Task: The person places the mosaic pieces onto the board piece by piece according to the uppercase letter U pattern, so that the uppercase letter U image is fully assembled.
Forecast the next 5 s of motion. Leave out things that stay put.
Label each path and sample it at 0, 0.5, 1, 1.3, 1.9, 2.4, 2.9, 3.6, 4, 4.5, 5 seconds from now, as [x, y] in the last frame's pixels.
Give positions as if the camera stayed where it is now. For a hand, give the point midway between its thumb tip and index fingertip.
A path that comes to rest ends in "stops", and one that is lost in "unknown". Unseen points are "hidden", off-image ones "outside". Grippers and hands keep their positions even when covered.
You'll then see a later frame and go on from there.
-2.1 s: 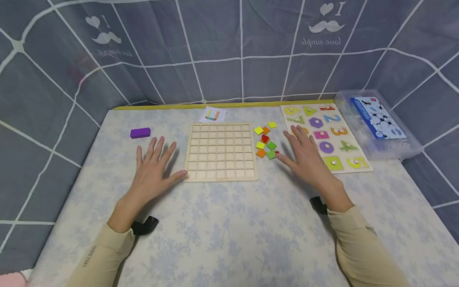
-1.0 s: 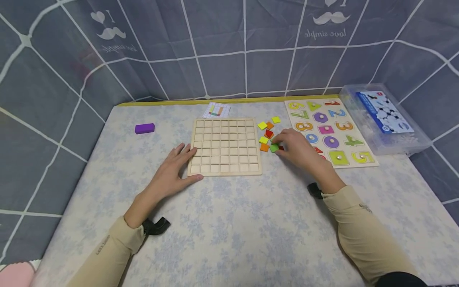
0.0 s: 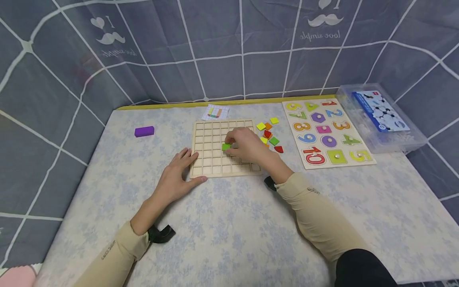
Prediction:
green square tile: [226, 147] [216, 151] stops
red quarter-circle tile: [268, 135] [268, 135] [268, 135] [268, 134] [268, 132] [260, 129] [225, 141] [206, 150] stops
right hand: [223, 148] [213, 152] [217, 151] [236, 136] [265, 134] [256, 130] [221, 144] [204, 151] [206, 152] [230, 138] [262, 129]

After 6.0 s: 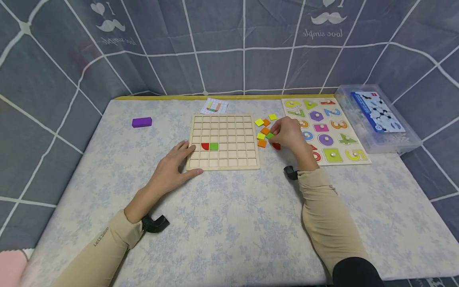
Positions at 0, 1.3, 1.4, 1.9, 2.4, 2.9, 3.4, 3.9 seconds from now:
green square tile: [270, 136] [232, 142] [230, 143] [223, 145] stops
right hand: [269, 138] [230, 142] [227, 144] [220, 146] [226, 144] [259, 133] [258, 137] [259, 137]

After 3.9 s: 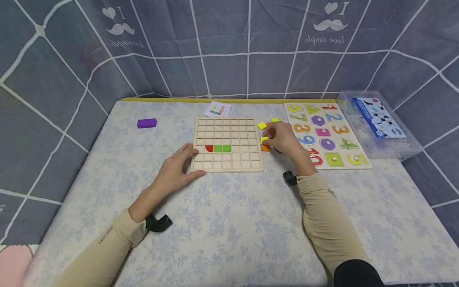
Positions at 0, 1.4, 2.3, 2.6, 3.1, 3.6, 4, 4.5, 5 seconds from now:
yellow square tile: [265, 139] [211, 139] stops
yellow square tile: [262, 125] [262, 125] [262, 125] [262, 125] [262, 125] [262, 124] [262, 120] [231, 120] [210, 131]
right hand: [262, 140] [208, 135] [220, 130] [234, 122] [259, 118] [260, 125] [261, 119] [230, 118] [208, 128]

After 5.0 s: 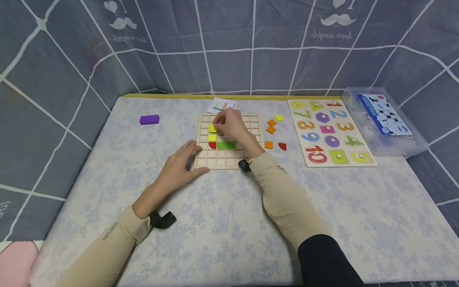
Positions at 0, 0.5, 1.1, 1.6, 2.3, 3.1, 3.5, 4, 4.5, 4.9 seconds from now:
yellow square tile: [279, 118] [279, 118] [279, 118] [280, 118] [279, 118] [256, 116] [237, 122] [219, 124] [213, 126] [213, 126]
right hand: [212, 125] [220, 122] [268, 108] [277, 114] [279, 117] [255, 114] [234, 121] [216, 124] stops

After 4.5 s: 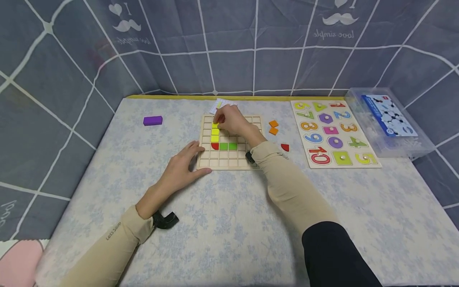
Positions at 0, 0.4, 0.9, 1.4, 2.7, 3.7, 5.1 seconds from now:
orange square tile: [273, 124] [273, 124] [273, 124] hidden [271, 122] [241, 137] [241, 139]
right hand: [213, 125] [215, 124] [223, 124] [258, 112] [268, 121] [239, 135] [269, 131]

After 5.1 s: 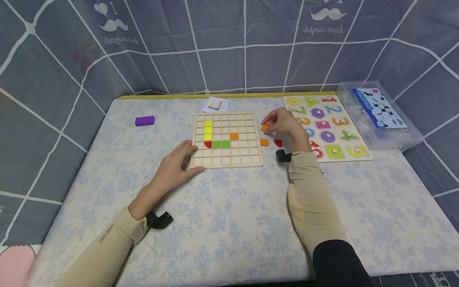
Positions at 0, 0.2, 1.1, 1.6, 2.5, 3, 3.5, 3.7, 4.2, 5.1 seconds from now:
orange square tile: [265, 128] [264, 128] [238, 126] [234, 129] stops
orange square tile: [265, 142] [265, 142] [265, 142] [265, 142] [265, 142] [265, 142] [264, 141] [264, 142] [255, 129] [234, 122]
right hand: [261, 129] [261, 129] [237, 124] [233, 125] [234, 125] [252, 131] [261, 143] [262, 143] [252, 130] [230, 122]

